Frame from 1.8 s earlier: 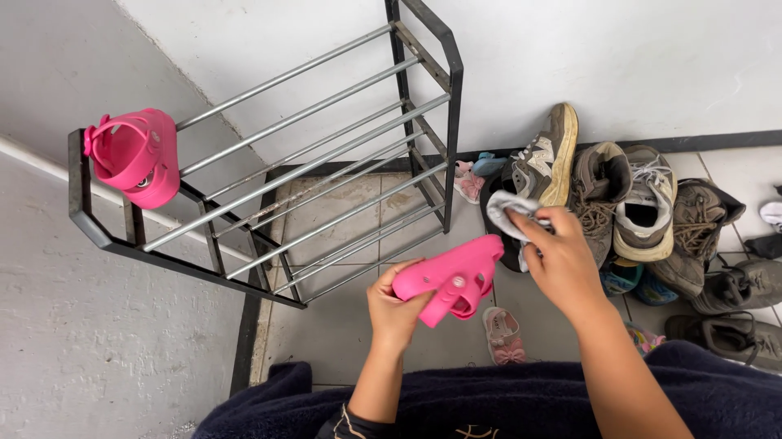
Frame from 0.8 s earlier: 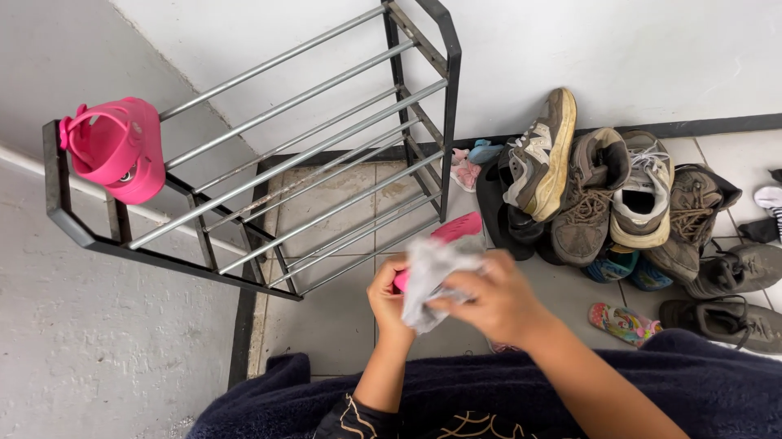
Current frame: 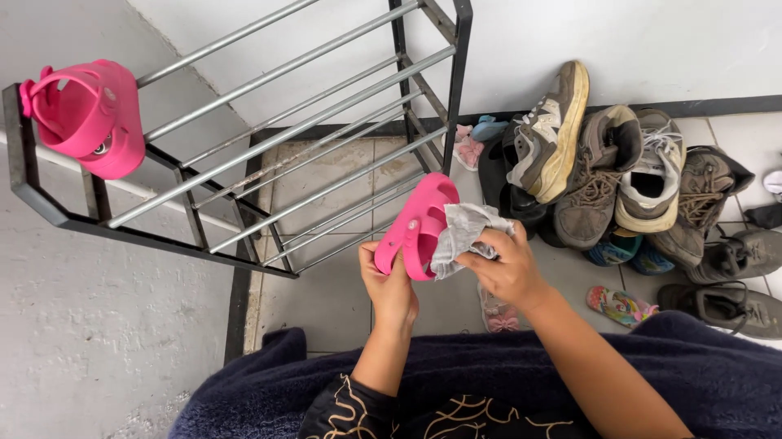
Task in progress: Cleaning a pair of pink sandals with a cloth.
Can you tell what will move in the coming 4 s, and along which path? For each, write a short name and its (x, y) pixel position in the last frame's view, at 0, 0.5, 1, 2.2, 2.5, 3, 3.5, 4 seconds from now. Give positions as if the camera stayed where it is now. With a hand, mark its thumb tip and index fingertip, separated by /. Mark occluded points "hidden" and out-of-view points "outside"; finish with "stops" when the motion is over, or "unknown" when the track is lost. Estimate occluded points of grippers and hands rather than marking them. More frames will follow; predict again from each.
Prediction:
pink sandal: (417, 227) (425, 221) (428, 220) (440, 242) (431, 241) (445, 242) (432, 220) (451, 231)
light gray cloth: (468, 234) (458, 239) (473, 225) (493, 193) (486, 213) (490, 188) (496, 198) (517, 194)
left hand: (407, 244)/(388, 244) (401, 236)/(401, 243) (404, 236)/(410, 228) (419, 250)/(406, 251) (407, 246)/(394, 253) (415, 244)/(404, 250) (404, 244)/(408, 231) (423, 247)/(442, 240)
right hand: (471, 260)/(460, 254) (459, 268)/(447, 261) (476, 259)/(464, 242) (501, 234)/(481, 204) (499, 243)/(478, 236) (499, 233)/(483, 192) (483, 243)/(477, 215) (512, 228)/(505, 204)

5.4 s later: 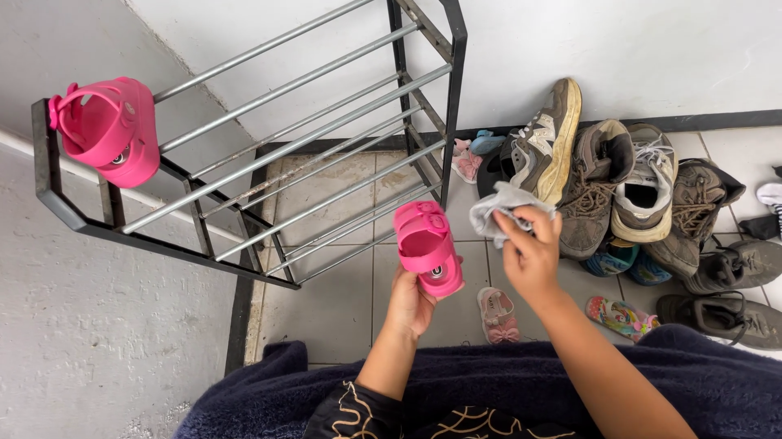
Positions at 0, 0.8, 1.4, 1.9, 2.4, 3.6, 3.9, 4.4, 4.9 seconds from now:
pink sandal: (428, 248) (416, 220) (437, 241) (461, 261) (431, 248) (400, 243) (396, 238) (428, 244) (440, 256)
light gray cloth: (505, 210) (445, 245) (462, 239) (488, 210) (462, 213) (455, 243) (429, 268) (500, 220) (488, 224)
left hand: (418, 253)/(435, 243) (455, 278)/(429, 246) (454, 283)/(422, 254) (459, 301)/(442, 239) (448, 271)/(430, 232) (373, 242)/(407, 227) (377, 246)/(427, 238) (419, 256)/(428, 239) (431, 257)/(441, 248)
right hand: (511, 237)/(497, 213) (455, 275)/(435, 264) (467, 260)/(454, 255) (498, 238)/(485, 221) (487, 249)/(461, 230) (451, 277)/(438, 257) (436, 301)/(415, 288) (508, 236)/(503, 215) (487, 248)/(475, 242)

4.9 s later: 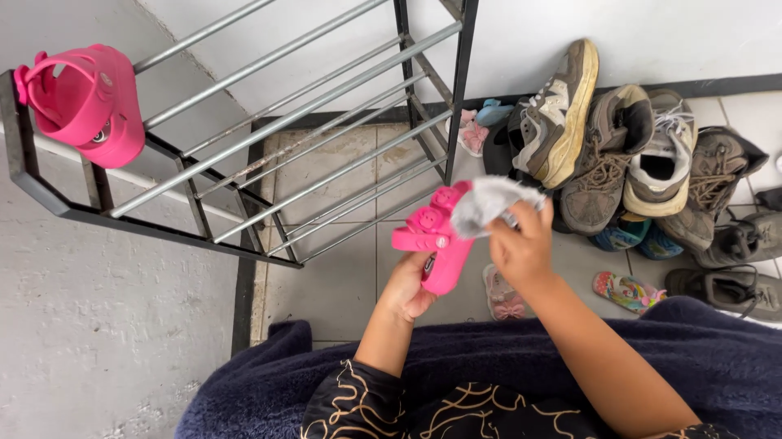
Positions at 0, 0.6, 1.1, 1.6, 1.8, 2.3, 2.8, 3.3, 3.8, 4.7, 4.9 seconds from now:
pink sandal: (442, 237) (476, 277) (462, 239) (430, 200) (430, 222) (463, 239) (484, 256) (459, 255) (413, 219) (432, 247) (423, 247)
light gray cloth: (492, 204) (468, 227) (502, 179) (436, 236) (496, 191) (496, 185) (493, 190) (477, 204) (420, 252) (489, 204) (468, 213)
left hand: (433, 238)/(444, 228) (457, 268)/(460, 255) (446, 258)/(440, 221) (429, 245)/(404, 229) (426, 249)/(416, 244) (478, 292)/(479, 295) (491, 302)/(494, 308) (459, 257)/(437, 246) (420, 243)/(414, 228) (430, 247)/(400, 239) (438, 243)/(413, 235)
right hand: (491, 229)/(479, 222) (492, 247)/(475, 239) (507, 225)/(505, 180) (448, 272)/(426, 262) (511, 221)/(494, 196) (506, 214)/(488, 201) (511, 217)/(488, 207) (492, 239)/(480, 204) (441, 296)/(414, 264) (498, 233)/(481, 225) (484, 248)/(458, 236)

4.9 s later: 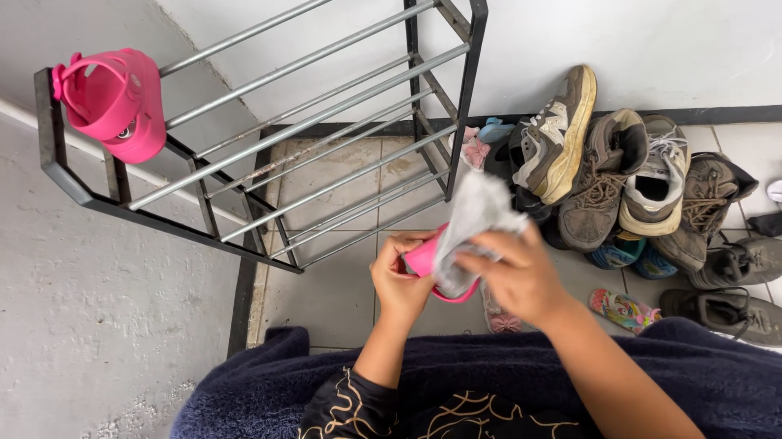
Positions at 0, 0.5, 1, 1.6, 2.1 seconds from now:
pink sandal: (428, 259) (423, 222) (447, 227) (447, 210) (450, 201)
light gray cloth: (473, 227) (518, 209) (503, 206) (494, 238) (493, 240)
left hand: (442, 255)/(419, 246) (397, 233)/(370, 229) (429, 242)/(417, 231) (455, 252)/(409, 211) (445, 242)/(417, 199)
right hand: (488, 261)/(463, 249) (528, 228)/(517, 204) (500, 244)/(500, 203) (484, 243)/(488, 210) (481, 249)/(482, 213)

